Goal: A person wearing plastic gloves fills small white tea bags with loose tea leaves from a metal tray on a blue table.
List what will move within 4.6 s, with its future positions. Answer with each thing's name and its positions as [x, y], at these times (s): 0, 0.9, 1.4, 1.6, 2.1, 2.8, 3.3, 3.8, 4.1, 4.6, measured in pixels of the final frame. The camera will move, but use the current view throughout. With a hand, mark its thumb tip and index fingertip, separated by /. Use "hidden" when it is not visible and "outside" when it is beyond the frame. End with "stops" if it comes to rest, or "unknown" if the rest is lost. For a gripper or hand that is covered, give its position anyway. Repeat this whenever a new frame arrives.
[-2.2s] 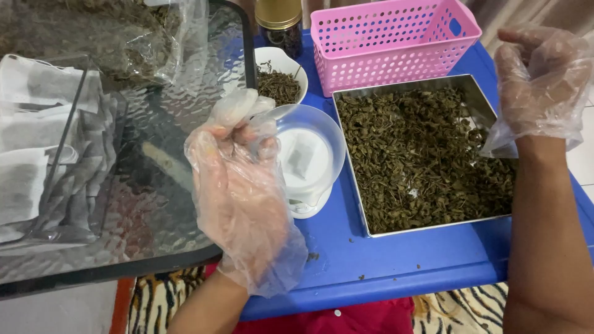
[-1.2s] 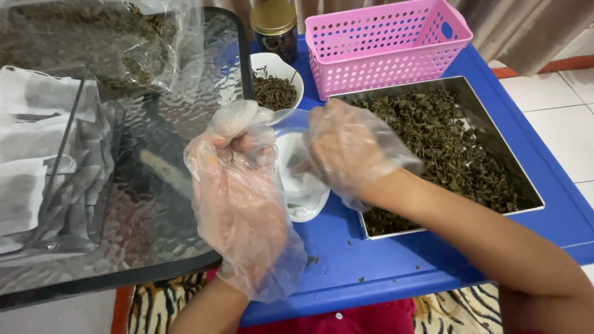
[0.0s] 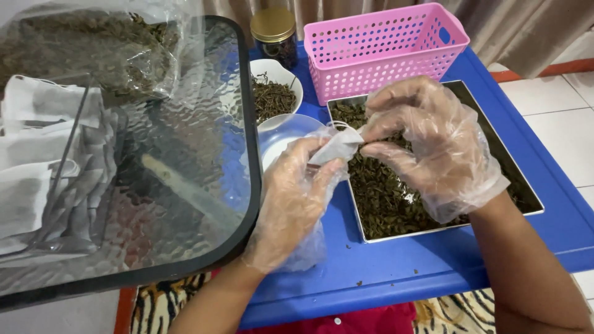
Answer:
white filled tea bag: [336, 148] [344, 152] [336, 155] [337, 158] [343, 169] [360, 187] [345, 187] [276, 102] outside outside
left hand: [337, 161]/[331, 139] [341, 168]/[344, 144] [344, 167]/[340, 141] [346, 167]/[349, 159] [341, 162]/[340, 159] [355, 176]/[350, 166] [334, 178]/[335, 176] [339, 166]/[334, 162] [329, 168]/[327, 165] [320, 156]/[323, 159]
right hand: [362, 147]/[371, 133] [357, 153]/[363, 141] [358, 150]/[359, 145] [358, 156]/[353, 146] [362, 156]/[355, 152] [364, 166]/[364, 159] [368, 170]/[367, 154] [290, 62]/[289, 66] [1, 60]/outside [65, 129]/[12, 140]

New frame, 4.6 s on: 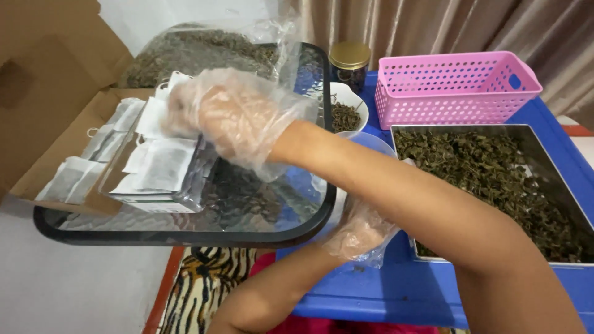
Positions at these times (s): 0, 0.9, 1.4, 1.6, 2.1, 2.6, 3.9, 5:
white filled tea bag: [160, 119] [175, 129] stops
white drawstring tea bag: hidden hidden [402, 91] [404, 89] [444, 55] [457, 65] [424, 165] [437, 159]
left hand: [391, 171]/[392, 175] [373, 153]/[372, 137] [371, 147]/[379, 138] [370, 147]/[377, 138] [384, 147]/[384, 135] [400, 156]/[392, 139] [411, 170]/[403, 182] [425, 188]/[433, 177]
right hand: [204, 115]/[171, 118] [423, 85]/[423, 81] [411, 91]/[410, 97] [410, 88]/[423, 87] [460, 52]/[461, 50] [479, 57]/[485, 56] [427, 186]/[445, 170] [436, 187]/[437, 175]

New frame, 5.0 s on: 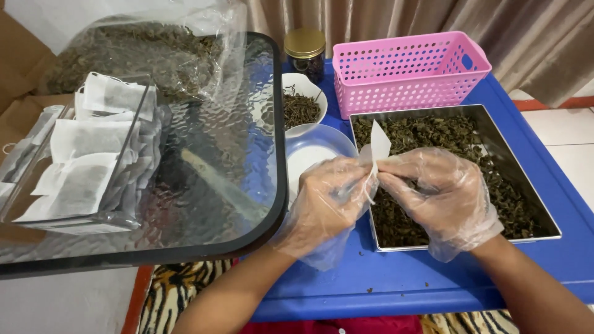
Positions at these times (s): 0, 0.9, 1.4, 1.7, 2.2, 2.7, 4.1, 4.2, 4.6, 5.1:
white drawstring tea bag: [378, 148] [365, 157] [366, 156] [369, 154] [367, 172] [379, 178] [367, 165] stops
left hand: [368, 179]/[375, 168] [372, 172]/[369, 166] [368, 174]/[371, 167] [365, 171]/[366, 173] [368, 185]/[374, 189] [390, 205]/[370, 136] [362, 170]/[358, 152] [363, 172]/[355, 153] [366, 172]/[362, 153] [368, 174]/[359, 153]
right hand: [379, 177]/[379, 165] [379, 172]/[382, 165] [372, 179]/[372, 164] [386, 168]/[386, 167] [381, 180]/[369, 174] [387, 177]/[386, 176] [415, 176]/[415, 183] [429, 162]/[432, 167] [397, 205]/[395, 195] [400, 187]/[393, 181]

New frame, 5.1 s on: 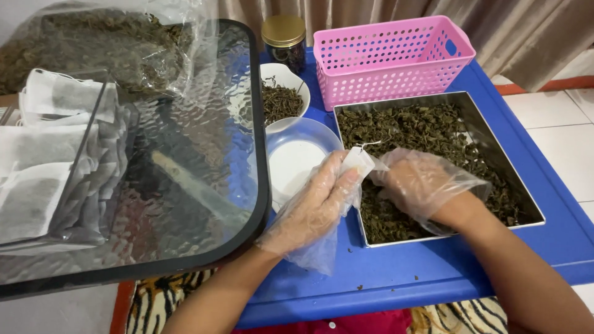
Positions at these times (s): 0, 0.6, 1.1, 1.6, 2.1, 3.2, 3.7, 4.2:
white drawstring tea bag: [357, 164] [357, 166] [363, 171] [369, 177] [369, 176] [378, 186] [379, 188] [374, 183]
left hand: [356, 173]/[345, 149] [358, 175]/[352, 153] [365, 184]/[364, 160] [369, 190]/[368, 170] [373, 192]/[371, 169] [379, 196]/[382, 175] [377, 201]/[398, 175] [374, 186]/[393, 177]
right hand: [388, 182]/[381, 176] [395, 194]/[402, 193] [409, 172]/[404, 167] [410, 168]/[410, 157] [409, 158]/[407, 151] [384, 181]/[379, 156] [386, 199]/[385, 186] [383, 204]/[378, 162]

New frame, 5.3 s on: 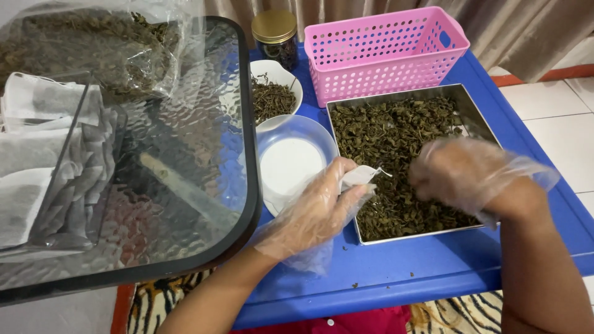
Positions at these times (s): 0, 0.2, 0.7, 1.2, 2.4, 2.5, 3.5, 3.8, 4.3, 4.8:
white drawstring tea bag: [360, 176] [362, 181] [362, 182] [362, 182] [373, 199] [372, 197] [369, 183] stops
left hand: [364, 186]/[360, 174] [367, 191]/[363, 180] [369, 194]/[364, 181] [369, 197]/[364, 183] [364, 207]/[367, 211] [369, 205]/[368, 210] [378, 195]/[375, 175] [363, 197]/[369, 191] [358, 201]/[376, 189] [386, 196]/[391, 163]
right hand: [428, 189]/[417, 181] [415, 212]/[414, 197] [404, 185]/[410, 185] [397, 189]/[388, 174] [388, 201]/[379, 186] [387, 203]/[381, 185] [384, 180]/[378, 172] [375, 191]/[373, 159] [372, 173]/[369, 156] [388, 175]/[364, 157]

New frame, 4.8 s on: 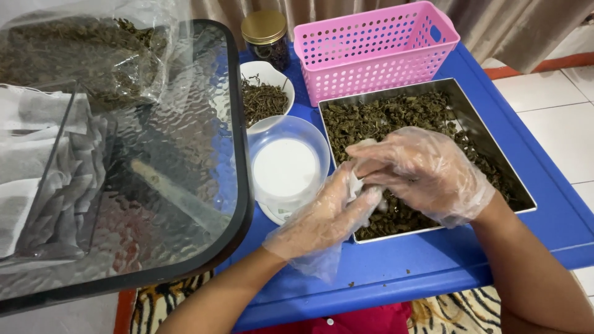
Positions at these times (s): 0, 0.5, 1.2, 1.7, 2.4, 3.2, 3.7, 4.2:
white drawstring tea bag: [356, 185] [369, 179] [365, 184] [366, 188] [359, 171] [364, 174] stops
left hand: [375, 194]/[381, 160] [358, 175]/[360, 192] [350, 176]/[357, 169] [353, 179]/[357, 173] [364, 184]/[353, 153] [359, 190]/[360, 162] stops
right hand: [377, 173]/[354, 155] [395, 151]/[364, 138] [368, 185]/[360, 126] [372, 185]/[357, 135] [368, 186]/[359, 141] [412, 190]/[416, 180] [435, 177]/[448, 159] [423, 182]/[434, 187]

